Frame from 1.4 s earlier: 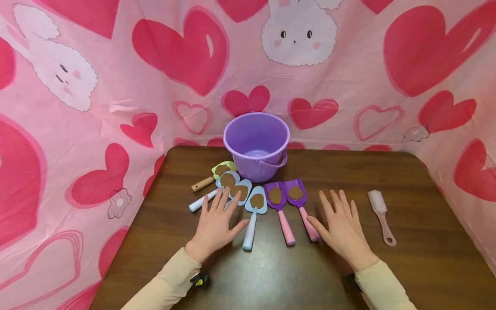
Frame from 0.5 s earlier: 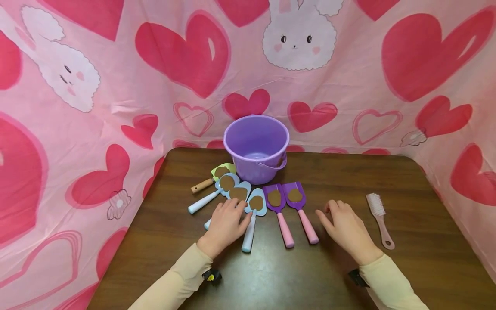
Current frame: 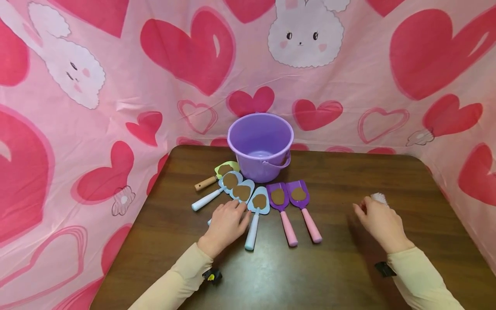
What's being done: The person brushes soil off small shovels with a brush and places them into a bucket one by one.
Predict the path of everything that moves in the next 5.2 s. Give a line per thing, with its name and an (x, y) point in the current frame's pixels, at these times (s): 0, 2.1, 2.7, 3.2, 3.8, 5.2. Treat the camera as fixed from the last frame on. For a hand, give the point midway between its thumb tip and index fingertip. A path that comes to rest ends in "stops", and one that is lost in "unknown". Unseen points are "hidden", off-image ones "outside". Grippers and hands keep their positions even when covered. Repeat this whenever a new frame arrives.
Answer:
pink scrub brush with white bristles: (380, 199) (383, 216) (388, 203) (382, 195) (374, 190) (360, 202)
left hand: (248, 214) (245, 218) (245, 219) (252, 218) (284, 215) (321, 221)
right hand: (362, 212) (388, 233) (389, 212) (378, 206) (367, 206) (362, 214)

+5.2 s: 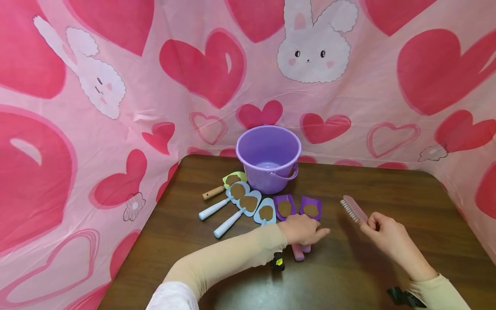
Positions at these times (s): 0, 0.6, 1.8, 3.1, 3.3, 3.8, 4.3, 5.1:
pink scrub brush with white bristles: (359, 214) (361, 219) (338, 221) (322, 214) (315, 218) (323, 214) (315, 216) (313, 216)
purple shovel with pink handle: (310, 216) (308, 214) (301, 216) stops
left hand: (327, 234) (310, 230) (288, 222) (290, 222) stops
right hand: (370, 229) (371, 233) (348, 232) (326, 226) (322, 227) (328, 225) (322, 227) (319, 226)

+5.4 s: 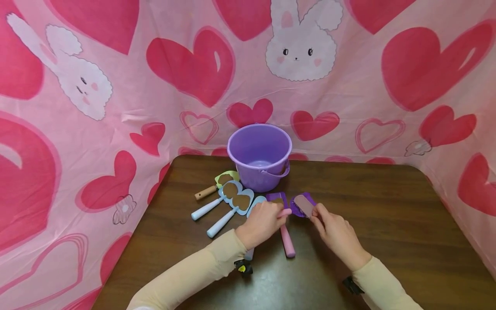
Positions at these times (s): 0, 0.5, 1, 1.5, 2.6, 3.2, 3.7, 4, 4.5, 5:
pink scrub brush with white bristles: (308, 209) (319, 206) (308, 208) (315, 204) (318, 205) (314, 206) (321, 201) (313, 203) (318, 202) (310, 208)
right hand: (314, 220) (322, 216) (314, 219) (321, 215) (323, 214) (320, 217) (327, 210) (321, 212) (325, 211) (318, 216)

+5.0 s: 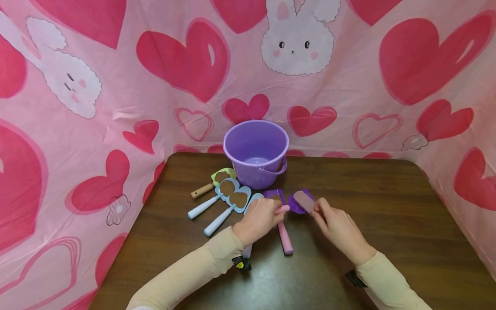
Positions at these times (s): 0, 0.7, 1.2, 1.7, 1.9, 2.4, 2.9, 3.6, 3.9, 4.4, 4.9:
pink scrub brush with white bristles: (308, 205) (320, 200) (311, 204) (308, 206) (306, 207) (317, 202) (305, 206) (308, 204) (306, 204) (313, 200) (306, 204)
right hand: (316, 214) (327, 211) (319, 215) (317, 216) (314, 218) (324, 212) (313, 218) (315, 214) (313, 215) (321, 212) (315, 214)

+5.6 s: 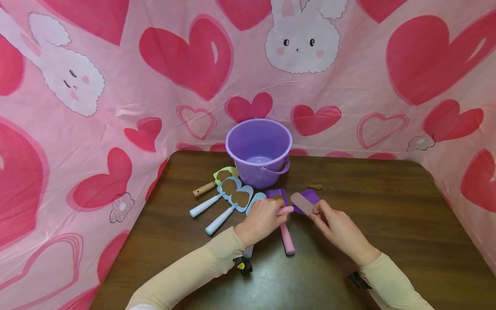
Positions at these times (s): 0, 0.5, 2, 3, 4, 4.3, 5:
pink scrub brush with white bristles: (306, 207) (320, 201) (325, 211) (326, 211) (315, 213) stops
right hand: (315, 217) (327, 211) (324, 222) (325, 220) (315, 223) stops

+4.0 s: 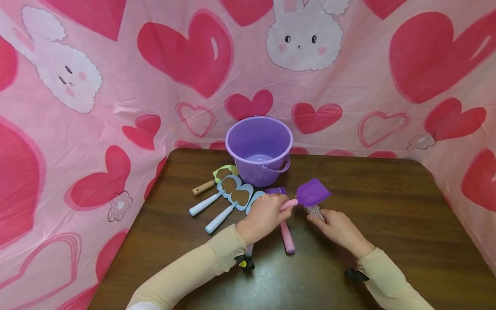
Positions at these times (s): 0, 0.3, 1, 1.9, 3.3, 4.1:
pink scrub brush with white bristles: (315, 213) (321, 212) (317, 213) (321, 212) (321, 211) (333, 205)
right hand: (315, 222) (319, 219) (318, 222) (321, 220) (320, 219) (330, 216)

